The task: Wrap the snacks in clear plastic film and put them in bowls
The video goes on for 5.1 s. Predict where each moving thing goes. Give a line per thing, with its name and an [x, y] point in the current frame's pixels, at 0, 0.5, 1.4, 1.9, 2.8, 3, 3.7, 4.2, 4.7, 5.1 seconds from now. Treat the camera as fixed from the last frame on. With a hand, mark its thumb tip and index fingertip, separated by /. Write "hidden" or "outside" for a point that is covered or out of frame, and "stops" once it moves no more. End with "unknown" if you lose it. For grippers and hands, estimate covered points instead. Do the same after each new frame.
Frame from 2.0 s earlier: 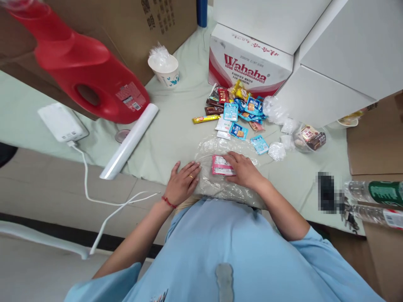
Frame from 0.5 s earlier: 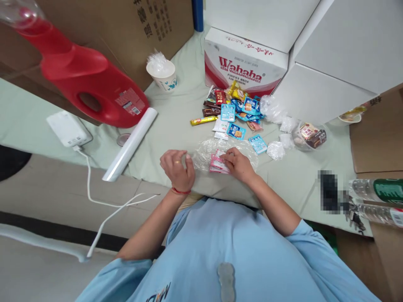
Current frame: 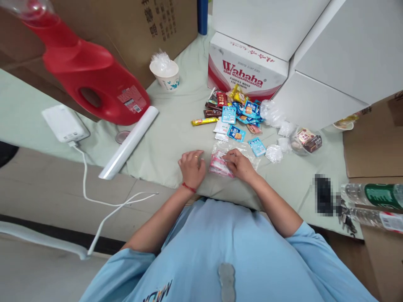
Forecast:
clear plastic film sheet: [227, 159] [223, 162] [220, 163] [222, 165] [219, 164] [219, 164] [217, 164] [218, 164] [224, 169] [212, 163]
left hand: [203, 159]/[205, 152] [209, 167]/[212, 164] [214, 172]/[220, 164] [217, 165]/[220, 160] [214, 153]/[208, 135] [215, 147]/[219, 145] [209, 155]/[205, 150] [225, 175]/[222, 167] [216, 178]/[223, 167] [216, 180]/[223, 170]
right hand: [227, 163]/[221, 159] [227, 163]/[220, 158] [220, 166]/[218, 160] [231, 150]/[237, 141] [222, 172]/[216, 159] [222, 172]/[216, 160] [217, 177]/[211, 166] [221, 182]/[217, 183] [240, 173]/[239, 172] [219, 157]/[219, 159]

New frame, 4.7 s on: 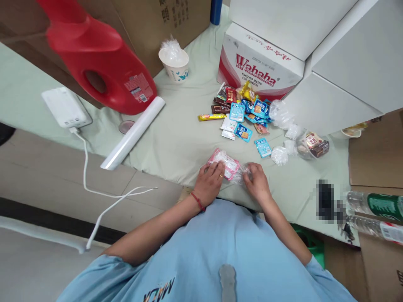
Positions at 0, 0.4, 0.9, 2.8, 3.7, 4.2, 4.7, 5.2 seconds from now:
pink snack packets: [225, 165] [219, 162] [219, 160] hidden [321, 141] stops
clear plastic film sheet: [230, 169] [220, 161] [220, 159] hidden [321, 141] stops
clear plastic film sheet: [280, 155] [280, 155] [280, 155] [280, 155] [265, 162] [232, 167] [234, 169] [241, 165]
small crumpled plastic film wad: hidden hidden hidden hidden [253, 163] [254, 161] [276, 146] [276, 146]
left hand: [220, 177]/[227, 166] [220, 178]/[227, 168] [198, 185]/[205, 184] [200, 178]/[206, 170] [228, 174]/[225, 167] [237, 169]/[233, 169] [235, 169]/[228, 171] [227, 158]/[222, 165]
right hand: [244, 173]/[244, 172] [224, 155]/[224, 157] [206, 167]/[215, 159] unknown

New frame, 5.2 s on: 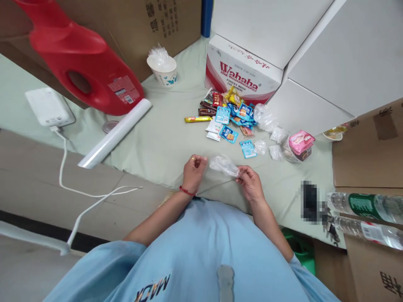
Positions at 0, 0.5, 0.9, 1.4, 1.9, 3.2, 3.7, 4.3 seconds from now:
clear plastic film sheet: [224, 165] [221, 169] [223, 169] [218, 162] [211, 157] [213, 163] [210, 163] [207, 160]
left hand: [209, 157]/[205, 165] [218, 171]/[215, 171] [210, 159]/[211, 165] [207, 157]/[208, 161] [195, 152]/[200, 151] [189, 145]/[194, 145] [200, 162]/[200, 160] [216, 178]/[217, 176]
right hand: [239, 172]/[239, 170] [225, 178]/[228, 171] [237, 167]/[238, 171] [228, 169]/[230, 171] [229, 169]/[229, 174] [248, 168]/[248, 170] [232, 170]/[234, 173] [231, 180]/[233, 170]

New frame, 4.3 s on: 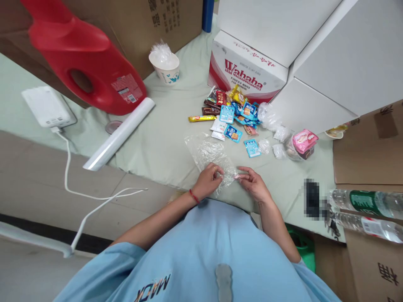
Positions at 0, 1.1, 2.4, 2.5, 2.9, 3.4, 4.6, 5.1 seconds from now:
clear plastic film sheet: [212, 159] [203, 167] [197, 164] [201, 162] [213, 165] [216, 164] [217, 164] [208, 163]
left hand: [222, 177]/[222, 176] [186, 189]/[185, 190] [182, 150]/[185, 153] [181, 150]/[184, 152] [195, 158]/[198, 149] [195, 145]/[194, 148] unknown
right hand: [237, 179]/[238, 169] [216, 171]/[217, 158] [232, 155]/[235, 158] [236, 157]/[239, 159] [243, 163]/[243, 164] [248, 164]/[248, 163] [201, 186]/[195, 180] [224, 167]/[224, 155]

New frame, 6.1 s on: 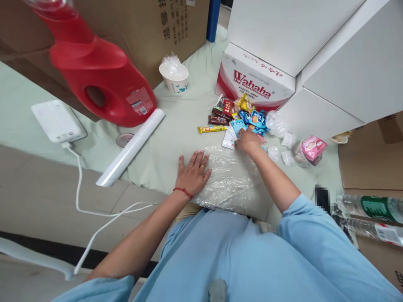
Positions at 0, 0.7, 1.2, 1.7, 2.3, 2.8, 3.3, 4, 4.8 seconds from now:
clear plastic film sheet: [228, 178] [228, 178] [228, 178] [228, 178] [228, 178] [228, 178] [228, 178] [227, 186] [228, 174]
dark brown snack bar: [217, 121] [222, 119] [268, 175] [231, 183] [228, 177] [226, 178] stops
left hand: [210, 170]/[211, 155] [210, 170]/[211, 155] [213, 174]/[211, 159] [213, 176]/[211, 161] [213, 176]/[210, 161] [212, 176]/[207, 160] [207, 176]/[206, 162] [190, 181]/[197, 172] [201, 167]/[196, 170]
right hand: [237, 139]/[239, 133] [231, 119]/[230, 113] [273, 180]/[270, 172] [238, 183]/[230, 173] [230, 184]/[227, 171] [227, 186]/[227, 172] [224, 185]/[222, 172] [238, 214]/[232, 209] [250, 175]/[249, 176]

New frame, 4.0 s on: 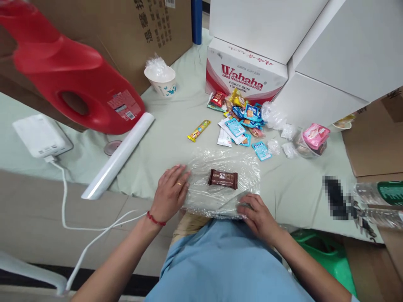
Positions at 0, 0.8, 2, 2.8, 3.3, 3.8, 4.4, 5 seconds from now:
clear plastic film sheet: [223, 185] [223, 172] [218, 178] [225, 179] [230, 180] [211, 176] [227, 175] [285, 174]
dark brown snack bar: [223, 179] [223, 179] [217, 175] [221, 177] [225, 177] [212, 175] [226, 173] [276, 175]
left hand: [185, 185]/[193, 174] [196, 169]/[192, 173] [203, 177]/[209, 173] [225, 186]/[227, 179] [221, 192]/[229, 178] [218, 197]/[226, 185] [205, 191]/[207, 182] [222, 188]/[222, 179]
right hand: [242, 216]/[235, 211] [251, 171]/[250, 173] [224, 188]/[211, 182] [226, 194]/[223, 196] [246, 182]/[246, 182] [210, 171]/[213, 171] [230, 173]/[226, 168] [290, 169]/[283, 164]

